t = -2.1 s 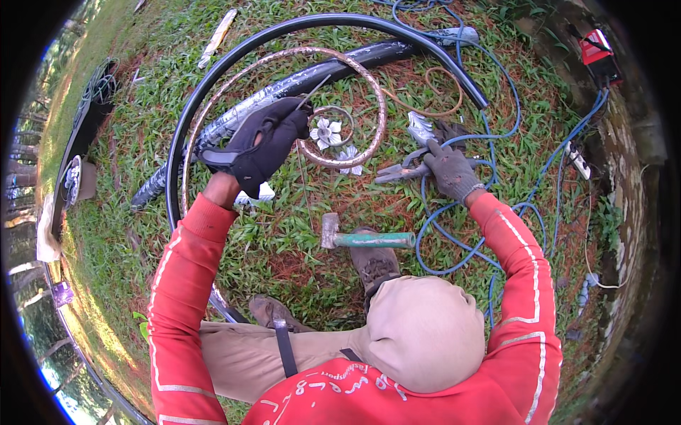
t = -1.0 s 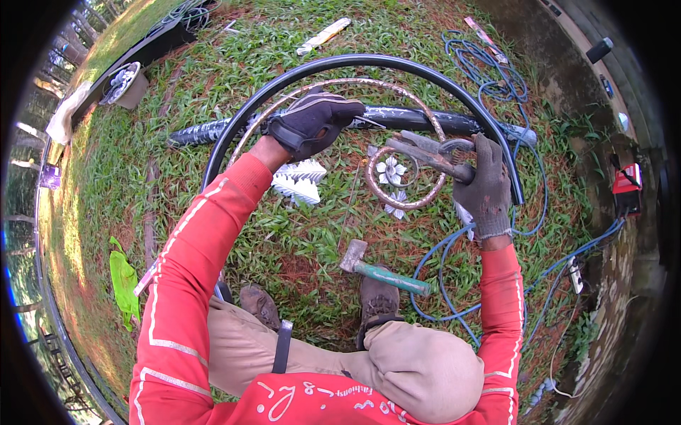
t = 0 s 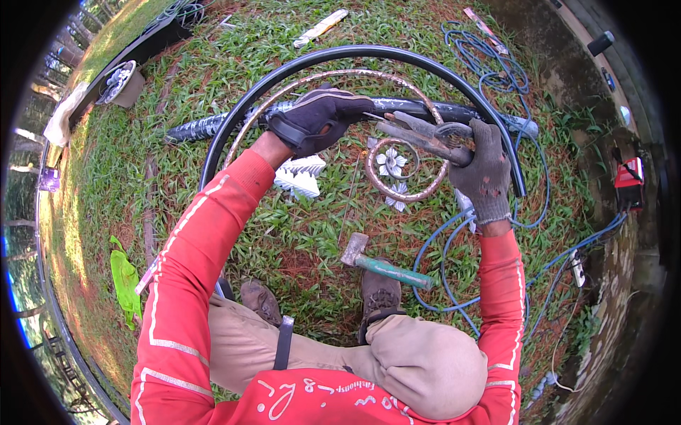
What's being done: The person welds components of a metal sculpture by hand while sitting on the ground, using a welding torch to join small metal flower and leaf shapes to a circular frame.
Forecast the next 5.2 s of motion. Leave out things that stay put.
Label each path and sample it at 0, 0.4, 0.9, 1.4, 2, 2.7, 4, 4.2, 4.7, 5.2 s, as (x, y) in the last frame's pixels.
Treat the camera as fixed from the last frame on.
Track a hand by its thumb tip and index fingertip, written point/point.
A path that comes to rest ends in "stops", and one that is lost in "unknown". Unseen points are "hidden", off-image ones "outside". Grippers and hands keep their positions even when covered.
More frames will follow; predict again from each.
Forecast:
welding electrode holder: (426, 138) (424, 138) (422, 135) (492, 143) (504, 280) (483, 301) (441, 227) stops
thin welding rod: (373, 116) (372, 119) (370, 114) (416, 70) hidden hidden hidden hidden hidden hidden
silver metal flower: (397, 195) (397, 195) (397, 195) (397, 195) (397, 195) (397, 195) (394, 228) (411, 223) (406, 203) (412, 188)
left hand: (344, 121)/(377, 102) (359, 128)/(387, 111) (359, 117)/(376, 100) (348, 97)/(344, 64) (385, 228)/(374, 227) (403, 212)/(390, 177) (391, 248)/(391, 205) (408, 247)/(411, 199) (412, 213)/(395, 178) (407, 196)/(405, 190)
right hand: (457, 149)/(470, 120) (454, 149)/(468, 115) (451, 151)/(465, 118) (483, 170)/(508, 146) (494, 279)/(492, 272) (479, 293)/(473, 294) (433, 230)/(431, 233) (432, 229)/(442, 234) (432, 212)/(433, 191) (426, 207)/(432, 186)

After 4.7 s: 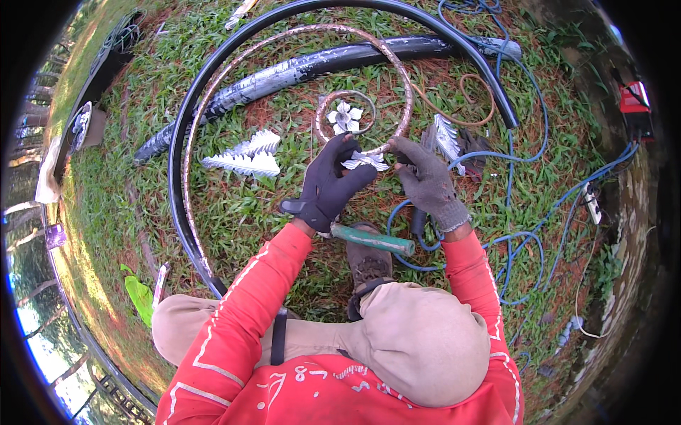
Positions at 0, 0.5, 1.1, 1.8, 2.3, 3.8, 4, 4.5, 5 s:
silver metal flower: (365, 161) (370, 143) (355, 133) (341, 119) stops
left hand: (372, 172)/(349, 136) (362, 154)/(364, 146) (360, 156)/(354, 133) (343, 142)/(329, 130) (348, 141)/(308, 120) (355, 141)/(313, 115) (339, 143)/(297, 108) (344, 141)/(312, 79) (347, 136)/(316, 81)
right hand: (401, 165)/(396, 140) (392, 160)/(394, 135) (380, 148)/(376, 115) (370, 122)/(350, 99) (374, 116)/(350, 94) (371, 110)/(345, 94) stops

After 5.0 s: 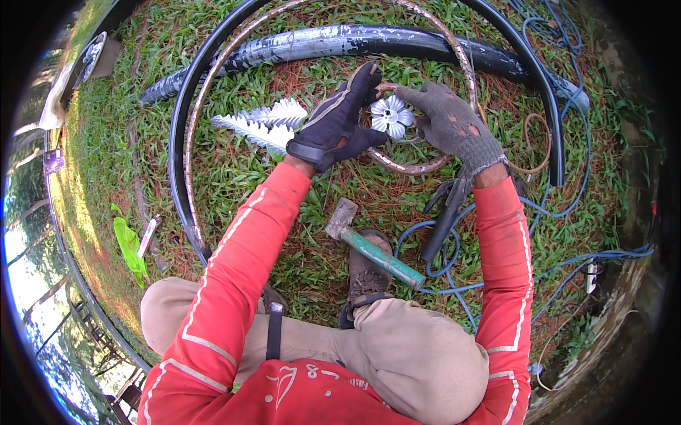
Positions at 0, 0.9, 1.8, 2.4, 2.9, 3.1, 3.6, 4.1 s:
welding electrode holder: (446, 217) (454, 204) (540, 294) (522, 313) (515, 310) (515, 312) (514, 314) (524, 323)
thin welding rod: hidden (480, 111) (547, 124) (525, 189) (515, 195) (518, 203) (513, 197) (516, 180)
right hand: (421, 117)/(397, 88) (445, 224)/(469, 217) (500, 310)/(518, 297) (484, 326)/(504, 318) (473, 327)/(498, 319) (474, 329)/(497, 322) (475, 331)/(495, 326) (482, 329)/(503, 326)

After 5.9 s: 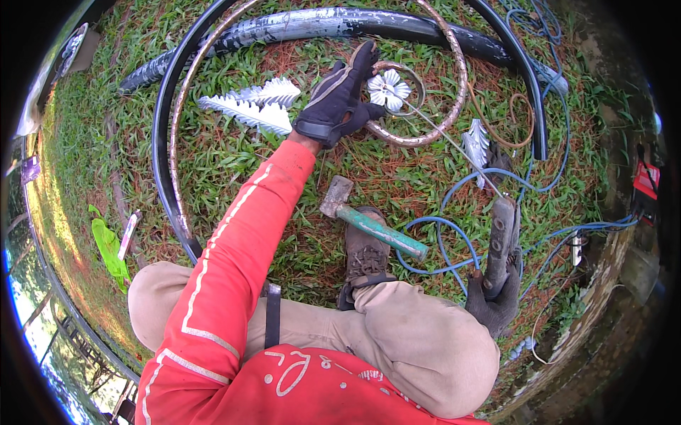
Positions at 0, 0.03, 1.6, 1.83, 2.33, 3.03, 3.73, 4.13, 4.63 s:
welding electrode holder: (500, 244) (500, 245) (507, 257) (500, 251) (495, 247) (494, 246) (501, 251) (503, 250) (509, 246)
thin welding rod: (447, 137) (447, 137) (464, 142) (457, 148) (450, 146) (449, 148) (461, 142) (462, 141) (470, 125)
left hand: (382, 112)/(373, 41) (382, 112)/(372, 41) (384, 112)/(373, 39) (383, 111)/(371, 40) (383, 112)/(373, 40) (381, 113)/(369, 39) (383, 112)/(373, 40) (383, 112)/(370, 40) (350, 92)/(322, 49)

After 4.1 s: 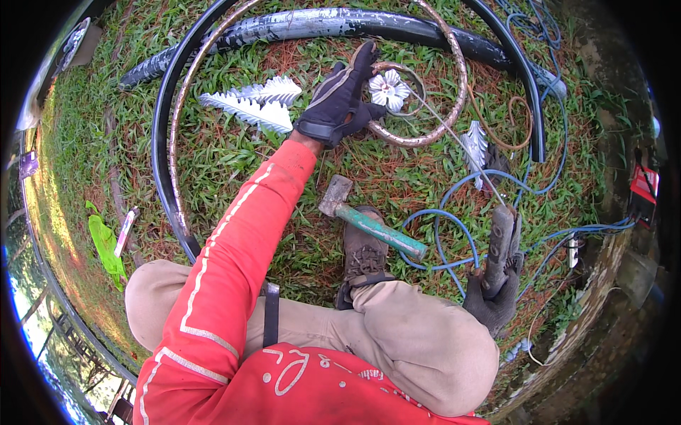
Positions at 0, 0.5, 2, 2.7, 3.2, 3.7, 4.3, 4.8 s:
welding electrode holder: (500, 250) (506, 245) (539, 176) (504, 224) (491, 237) (486, 238) (487, 237) (493, 241)
thin welding rod: (460, 141) (468, 125) (478, 66) (463, 126) (451, 141) (444, 147) (446, 146) (454, 146)
thin welding rod: hidden (323, 160) (357, 55) (339, 94) (346, 102) (342, 100) (339, 103) (343, 98)
left hand: (382, 111)/(371, 40) (350, 92)/(323, 48) (316, 43)/(299, 38) (292, 96)/(298, 85) (299, 114)/(294, 107) stops
right hand: (478, 273)/(500, 262) (475, 266)/(493, 261) (524, 217)/(545, 206) (489, 252)/(508, 241) (477, 257)/(492, 253) stops

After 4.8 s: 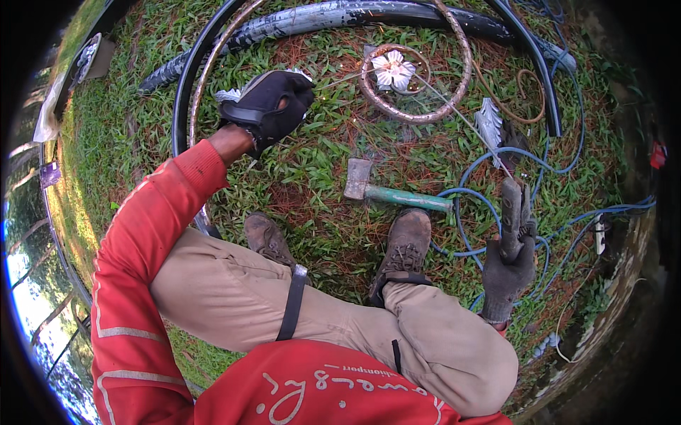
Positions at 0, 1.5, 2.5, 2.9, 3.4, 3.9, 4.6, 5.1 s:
left hand: (307, 94)/(308, 93) (311, 98)/(309, 92) (311, 97)/(309, 90) (311, 97)/(309, 89) (311, 95)/(310, 88) (315, 93)/(312, 88) (316, 93)/(314, 86) (316, 86)/(316, 81)

